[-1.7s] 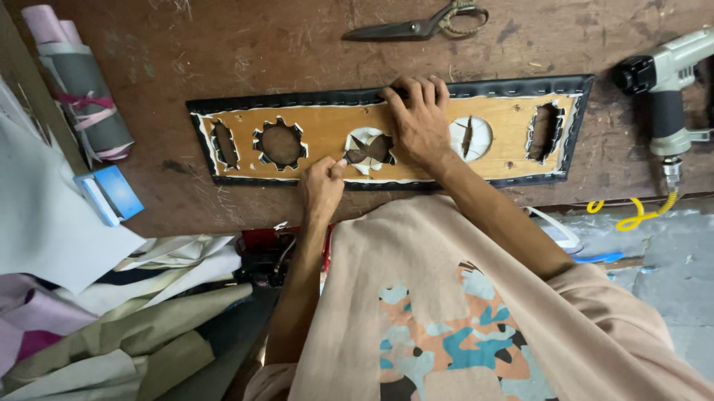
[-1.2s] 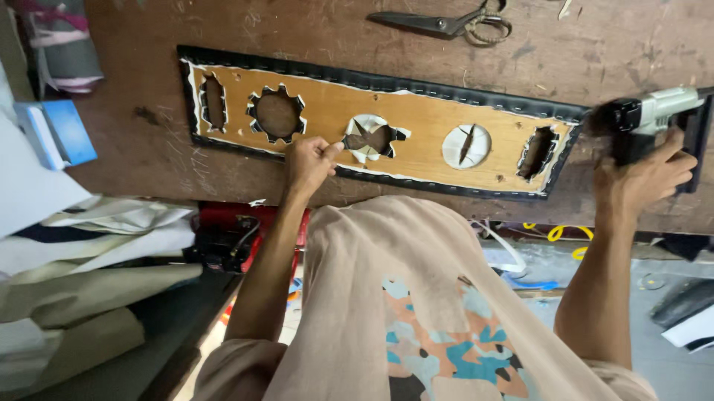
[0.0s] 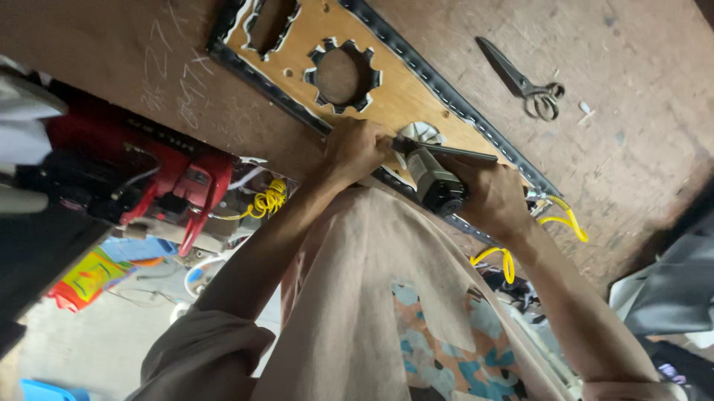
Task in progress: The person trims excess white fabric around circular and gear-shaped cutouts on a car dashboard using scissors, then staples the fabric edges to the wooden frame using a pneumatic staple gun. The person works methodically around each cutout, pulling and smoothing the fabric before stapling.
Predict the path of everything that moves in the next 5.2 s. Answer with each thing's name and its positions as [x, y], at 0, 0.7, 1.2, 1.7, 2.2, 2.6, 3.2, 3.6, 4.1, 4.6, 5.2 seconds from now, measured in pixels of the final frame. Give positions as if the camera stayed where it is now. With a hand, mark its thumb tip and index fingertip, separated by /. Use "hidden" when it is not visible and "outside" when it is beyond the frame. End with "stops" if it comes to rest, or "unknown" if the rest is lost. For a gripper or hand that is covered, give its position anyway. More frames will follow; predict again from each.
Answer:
pneumatic staple gun: [444, 178] [432, 170] [440, 163] [437, 173] [434, 175] [434, 173] [461, 190] [476, 175] [471, 166] [467, 164] [472, 159]
left hand: [385, 142]/[378, 143] [394, 138]/[385, 145] [395, 142]/[385, 150] [392, 145]/[391, 152] [389, 140]/[384, 149] [391, 135]/[384, 144] [395, 146]/[383, 121] [368, 116]/[366, 112] [373, 130]/[367, 128] [392, 124]/[373, 128] [383, 114]/[358, 115]
right hand: [447, 192]/[434, 155] [434, 180]/[425, 148] [445, 174]/[438, 153] [446, 186]/[440, 158] [442, 186]/[436, 160] [448, 185]/[443, 163] [471, 208]/[474, 191] [466, 191]/[471, 183] [465, 187]/[462, 180] [462, 185]/[459, 175] [465, 182]/[463, 168]

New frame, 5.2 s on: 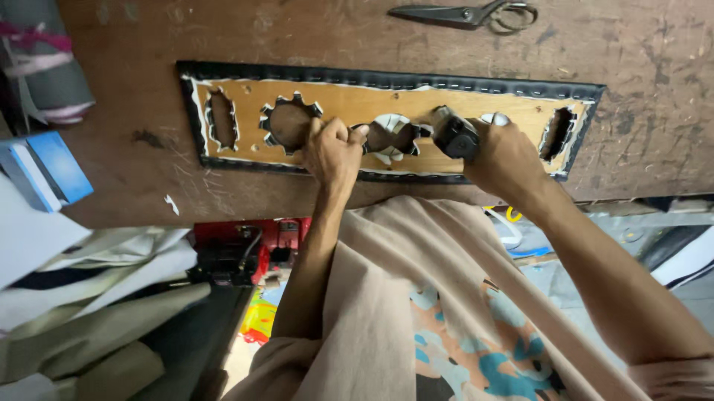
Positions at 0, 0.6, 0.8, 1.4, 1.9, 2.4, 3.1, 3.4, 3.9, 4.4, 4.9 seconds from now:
pneumatic staple gun: [457, 136] [412, 150] [411, 148] [411, 151] [401, 156] [466, 154] [451, 170] [450, 171] [444, 170] [450, 172] [455, 177]
left hand: [363, 130]/[339, 145] [350, 126]/[342, 128] [351, 124]/[345, 127] [348, 125]/[340, 123] [354, 128]/[342, 125] [366, 139]/[366, 122] [365, 128]/[372, 119] [389, 135]/[395, 121] [390, 138]/[389, 139] [407, 106]/[408, 115] [407, 110]/[411, 112]
right hand: [472, 154]/[466, 140] [417, 173]/[418, 154] [415, 170]/[414, 149] [416, 173]/[412, 155] [409, 172]/[408, 159] [464, 178]/[465, 159] [459, 192]/[458, 170] [459, 194]/[460, 172] [442, 193]/[458, 164] [454, 195]/[459, 177] [441, 203]/[458, 184]

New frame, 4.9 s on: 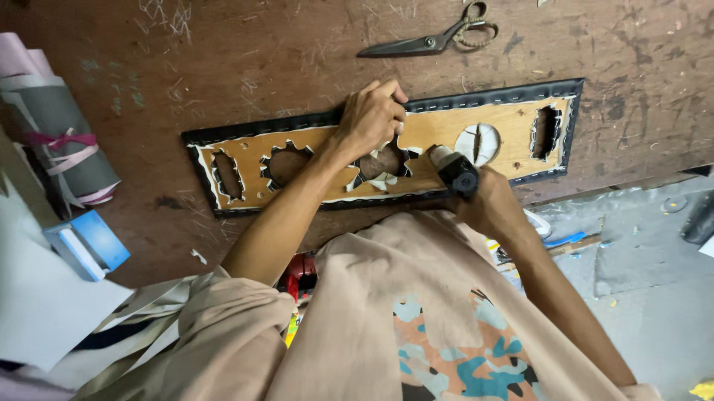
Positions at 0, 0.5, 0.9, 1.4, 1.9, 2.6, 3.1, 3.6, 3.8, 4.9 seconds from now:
pneumatic staple gun: [456, 174] [425, 171] [417, 171] [423, 172] [423, 169] [444, 154] [429, 142] [418, 147] [431, 144] [409, 180]
left hand: [396, 123]/[400, 124] [391, 122]/[390, 120] [391, 119]/[393, 123] [390, 112]/[395, 119] [391, 115]/[394, 120] [379, 150]/[383, 126] [383, 147]/[378, 147] [380, 140]/[380, 132] [386, 125]/[380, 119] [372, 140]/[374, 140]
right hand: [448, 203]/[461, 180] [413, 196]/[408, 175] [403, 193]/[398, 170] [405, 196]/[402, 177] [406, 191]/[406, 174] [434, 177]/[434, 168] [423, 169]/[437, 162] [432, 175]/[434, 157] [442, 170]/[444, 157] [399, 201]/[404, 181]

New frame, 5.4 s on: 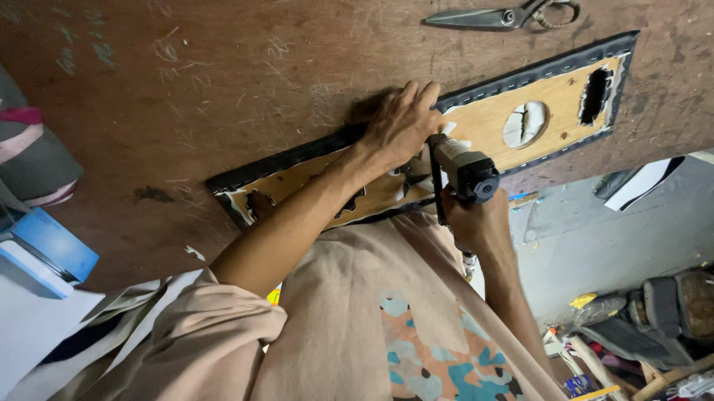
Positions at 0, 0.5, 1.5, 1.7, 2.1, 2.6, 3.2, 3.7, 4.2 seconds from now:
pneumatic staple gun: [465, 175] [463, 181] [502, 163] [508, 161] [498, 156] [502, 152] [457, 186] [445, 175] [443, 180]
left hand: [435, 123]/[431, 123] [435, 124]/[427, 128] [404, 136]/[402, 134] [400, 137]/[399, 138] [414, 141]/[402, 143] [415, 140]/[403, 121] [405, 128]/[391, 106] [392, 118]/[393, 107] [388, 107]/[395, 101]
right hand: [447, 196]/[449, 189] [445, 204]/[446, 188] [482, 180]/[486, 161] [486, 174]/[485, 152] [479, 174]/[480, 141] [488, 170]/[482, 153] [441, 204]/[448, 183] [442, 191]/[451, 175] [443, 198]/[449, 182]

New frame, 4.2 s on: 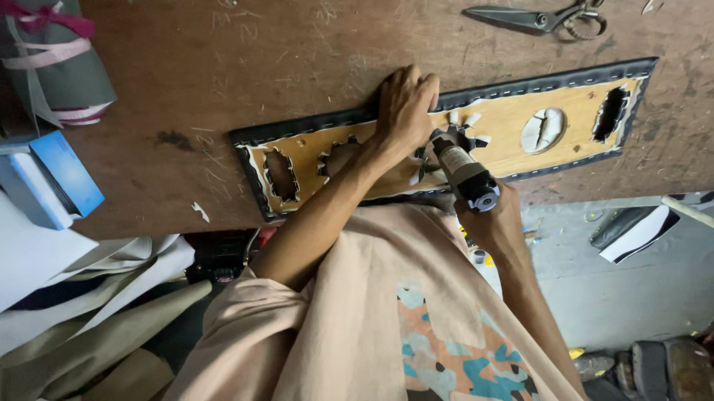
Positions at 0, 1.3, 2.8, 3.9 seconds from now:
pneumatic staple gun: [467, 176] [549, 217] outside outside
wooden dashboard panel with black upholstery: [452, 144] [425, 130] [414, 55] [388, 141]
left hand: [419, 108]/[427, 103] [404, 189]/[404, 153] [369, 50]/[363, 0] [370, 202]/[347, 195]
right hand: [461, 199]/[468, 185] [526, 224]/[533, 212] [672, 110]/outside [533, 111]/[542, 82]

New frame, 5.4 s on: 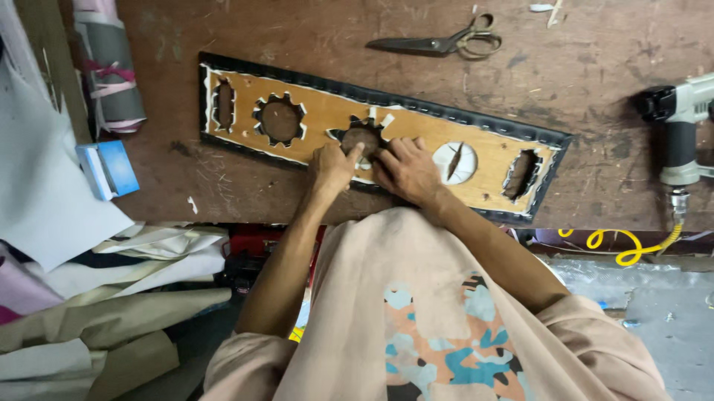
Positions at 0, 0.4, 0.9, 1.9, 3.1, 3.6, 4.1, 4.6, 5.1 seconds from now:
pneumatic staple gun: [682, 128] [682, 128] [682, 128] [682, 128] outside [571, 131] [386, 189] [366, 198] [372, 194]
left hand: [361, 144]/[344, 150] [359, 150]/[352, 162] [358, 157]/[357, 173] [368, 166]/[366, 174] [383, 166]/[383, 173] [399, 162]/[397, 170] [399, 166]/[400, 160] [395, 169]/[393, 162] [397, 163]/[400, 165]
right hand: [378, 167]/[382, 156] [375, 170]/[375, 157] [380, 173]/[380, 165] [378, 178]/[380, 163] outside outside [414, 179]/[386, 167] [387, 183]/[369, 176] [393, 181]/[375, 174]

